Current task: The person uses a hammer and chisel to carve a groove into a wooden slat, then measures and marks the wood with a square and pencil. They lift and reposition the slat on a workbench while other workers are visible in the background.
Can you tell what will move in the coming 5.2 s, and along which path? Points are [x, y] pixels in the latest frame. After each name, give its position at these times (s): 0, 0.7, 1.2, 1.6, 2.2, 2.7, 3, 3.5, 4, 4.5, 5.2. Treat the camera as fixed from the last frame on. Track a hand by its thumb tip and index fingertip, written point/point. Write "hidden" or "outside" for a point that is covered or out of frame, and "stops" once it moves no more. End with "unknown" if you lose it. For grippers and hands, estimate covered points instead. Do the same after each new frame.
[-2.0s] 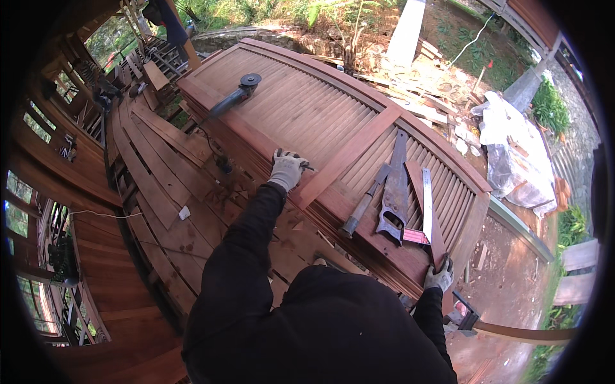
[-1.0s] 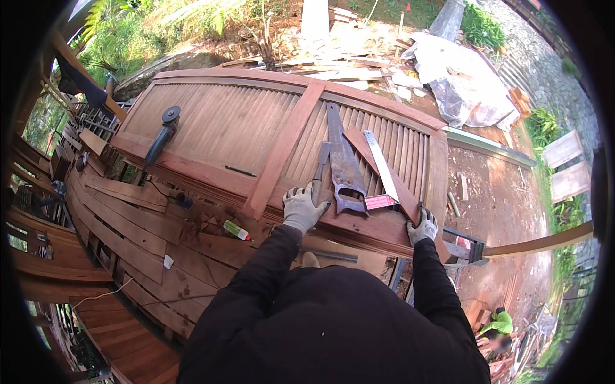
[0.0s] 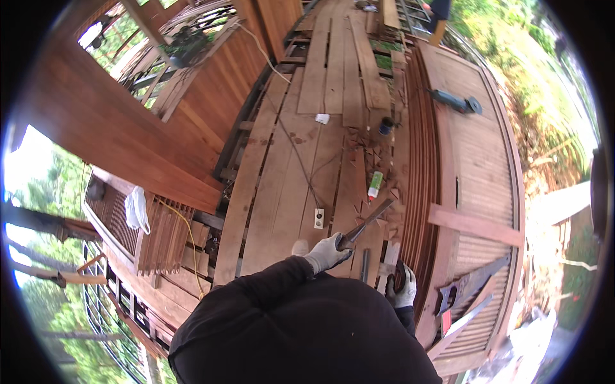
long metal chisel: [364, 226] [227, 145] [208, 106] [187, 90] [182, 95] [179, 90] hidden hidden hidden hidden hidden
reddish wooden slat: [478, 227] [478, 227] [478, 227] [478, 227] [478, 227] [478, 227] [478, 227] [478, 227] [478, 227] [485, 233] [487, 174]
left hand: [352, 252]/[345, 243] [227, 168]/[223, 169] [210, 124]/[205, 124] [187, 103]/[183, 103] [188, 102]/[181, 99] [229, 73]/[231, 67] [253, 118]/[259, 116] [287, 165]/[287, 161] [391, 213]/[399, 202] [433, 235]/[452, 209] [467, 209]/[461, 193]
right hand: [392, 278]/[402, 262] [333, 220]/[339, 222] [317, 151]/[317, 156] [316, 125]/[315, 127] [292, 117]/[295, 120] [292, 157]/[294, 161] [283, 219]/[280, 222] [230, 269]/[227, 266] [263, 284]/[261, 283] [353, 299]/[356, 298] [397, 308]/[401, 309]

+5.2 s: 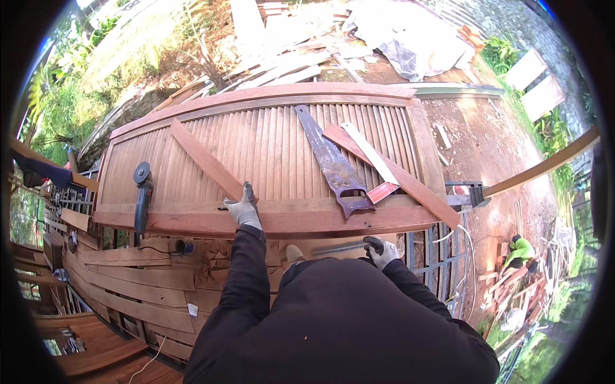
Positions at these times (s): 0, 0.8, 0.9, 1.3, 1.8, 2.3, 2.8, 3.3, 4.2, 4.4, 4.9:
reddish wooden slat: [209, 161] [226, 150] stops
reddish wooden slat: [394, 175] [394, 175] [394, 175] [394, 175] [378, 164] [371, 163] [275, 229] [225, 220] [214, 216] [217, 211] [214, 217]
try square with red handle: [374, 160] [367, 152] [370, 149] [394, 124] [392, 129] stops
left hand: [250, 184]/[235, 191] [324, 253]/[319, 246] [318, 270]/[313, 266] [320, 324]/[324, 326] [293, 284]/[297, 286] [293, 293]/[296, 296] [292, 316]/[296, 318] [251, 314]/[252, 316] [245, 268]/[243, 270] stops
right hand: [369, 248]/[370, 240] [395, 188]/[382, 173] [396, 179]/[383, 165] [410, 140]/[402, 132] [407, 198]/[410, 172] [409, 200]/[411, 174] [317, 239]/[304, 211] [290, 226]/[272, 203] [286, 227]/[260, 207] stops

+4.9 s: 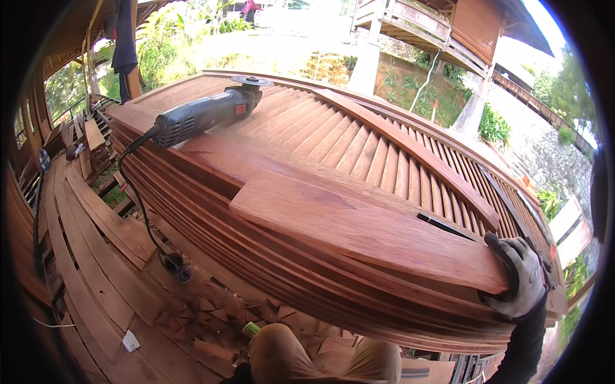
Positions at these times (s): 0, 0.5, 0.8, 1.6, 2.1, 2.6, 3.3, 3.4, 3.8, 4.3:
reddish wooden slat: [375, 233] [367, 246] [373, 263] [366, 252] [419, 241] [516, 193] [518, 224] [513, 223] [497, 237] [455, 234]
wooden slat with angled end: [216, 355] [209, 372] outside hidden hidden [528, 261] [505, 262] [503, 262] [504, 263] [431, 284]
left hand: [249, 350]/[242, 352] [250, 361]/[244, 365] [225, 367]/[239, 363] outside/[168, 383] outside [396, 293]/[375, 291] [403, 285]/[396, 299] [404, 283]/[398, 296] [409, 273]/[403, 287] [397, 285]/[379, 297]
right hand: [487, 293]/[497, 240] [478, 305]/[482, 242] [469, 316]/[473, 255] [445, 309]/[446, 255] [472, 307]/[473, 246] [535, 287]/[540, 247] [535, 300]/[538, 259] [532, 301]/[535, 258] [516, 309]/[518, 261] [484, 300]/[482, 249]

